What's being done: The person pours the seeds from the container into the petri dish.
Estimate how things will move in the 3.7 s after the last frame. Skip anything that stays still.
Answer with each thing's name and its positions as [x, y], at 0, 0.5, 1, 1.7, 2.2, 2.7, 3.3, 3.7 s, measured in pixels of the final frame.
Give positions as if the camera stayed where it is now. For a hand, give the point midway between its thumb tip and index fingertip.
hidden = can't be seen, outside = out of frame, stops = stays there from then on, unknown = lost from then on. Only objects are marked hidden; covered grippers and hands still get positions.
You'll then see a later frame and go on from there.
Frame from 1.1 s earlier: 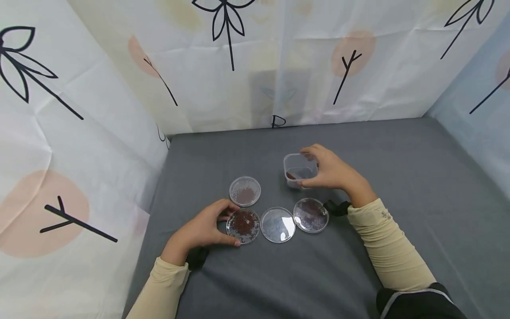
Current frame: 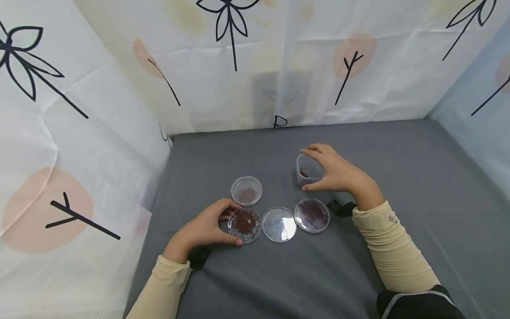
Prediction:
right hand: [301, 169] [287, 184] [283, 204] [280, 219] [281, 225] [282, 226] [282, 223] [284, 221]

